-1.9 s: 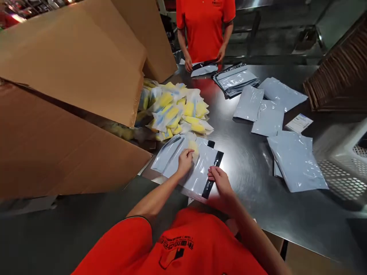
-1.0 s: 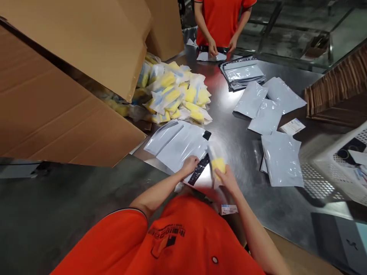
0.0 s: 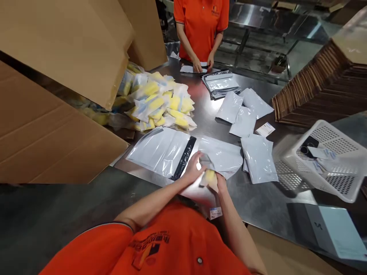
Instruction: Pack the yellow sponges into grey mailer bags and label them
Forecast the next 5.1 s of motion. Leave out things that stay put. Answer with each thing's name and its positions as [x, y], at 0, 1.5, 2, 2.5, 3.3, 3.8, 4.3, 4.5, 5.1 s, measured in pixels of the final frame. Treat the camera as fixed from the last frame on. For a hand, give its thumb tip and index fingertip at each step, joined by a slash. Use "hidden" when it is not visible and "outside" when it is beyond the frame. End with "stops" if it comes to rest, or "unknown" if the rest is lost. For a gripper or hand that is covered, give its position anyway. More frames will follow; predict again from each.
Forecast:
grey mailer bag: [221, 158] [214, 162] [209, 164] [209, 167] [206, 167] [209, 175] stops
left hand: [205, 167]/[205, 157] [196, 171]/[199, 170] [183, 182]/[190, 170] [185, 173]/[194, 171] [192, 159]/[193, 160] [192, 170]/[186, 175] [205, 181]/[208, 171] [207, 183]/[211, 173] [202, 163]/[203, 167]

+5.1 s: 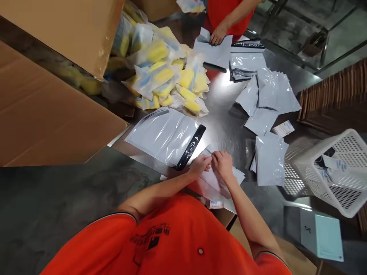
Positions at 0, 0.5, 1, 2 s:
left hand: [210, 158]/[211, 162] [208, 159]/[208, 162] [210, 159]/[209, 163] [222, 184]/[228, 171]

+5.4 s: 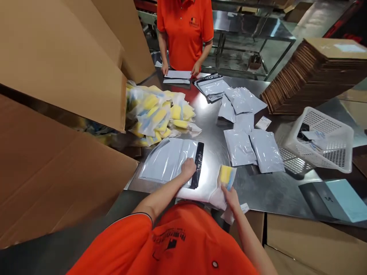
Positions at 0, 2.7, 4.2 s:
grey mailer bag: [181, 162] [206, 163] [212, 178]
left hand: [193, 164]/[193, 163] [188, 177]/[196, 170] [203, 178]/[202, 169]

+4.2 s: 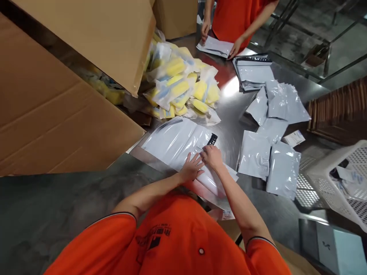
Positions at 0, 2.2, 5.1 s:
grey mailer bag: [214, 176] [229, 173] [251, 146]
left hand: [203, 172]/[207, 163] [218, 174]/[224, 163] unknown
right hand: [206, 152]/[206, 151] [266, 176]/[264, 177] [222, 207]/[223, 200]

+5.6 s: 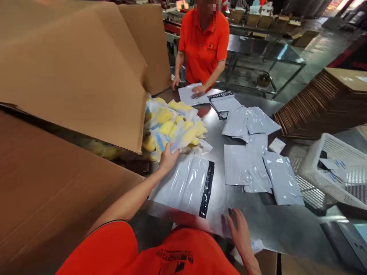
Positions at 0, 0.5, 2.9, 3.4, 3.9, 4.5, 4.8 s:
yellow sponge in clear wrapper: [178, 141] [234, 202] hidden hidden hidden hidden hidden
grey mailer bag: [191, 185] [191, 180] [229, 182] [230, 174] [210, 187] [210, 190] [212, 193]
left hand: [178, 150]/[175, 145] [212, 189]/[208, 184] [216, 205]/[217, 212] [215, 209]/[214, 217] [183, 213]/[188, 198] [188, 202]/[193, 194] [189, 197]/[183, 201]
right hand: [228, 216]/[230, 209] [231, 209]/[229, 213] unknown

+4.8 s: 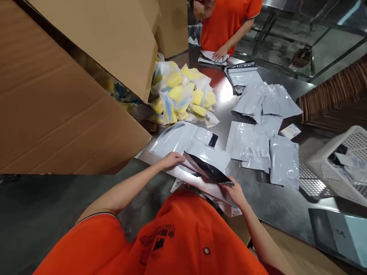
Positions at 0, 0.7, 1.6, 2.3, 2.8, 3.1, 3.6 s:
grey mailer bag: [208, 162] [211, 170] [206, 168] [203, 166] [213, 169] [210, 167] [221, 137]
left hand: [186, 159]/[180, 162] [201, 173]/[205, 163] [195, 149]/[195, 152] [209, 173]/[211, 159] [213, 173]/[217, 160] [202, 164]/[205, 153] [200, 151]/[203, 142]
right hand: [223, 182]/[220, 179] [225, 174]/[227, 179] [196, 149]/[198, 152] [202, 143]/[201, 147] unknown

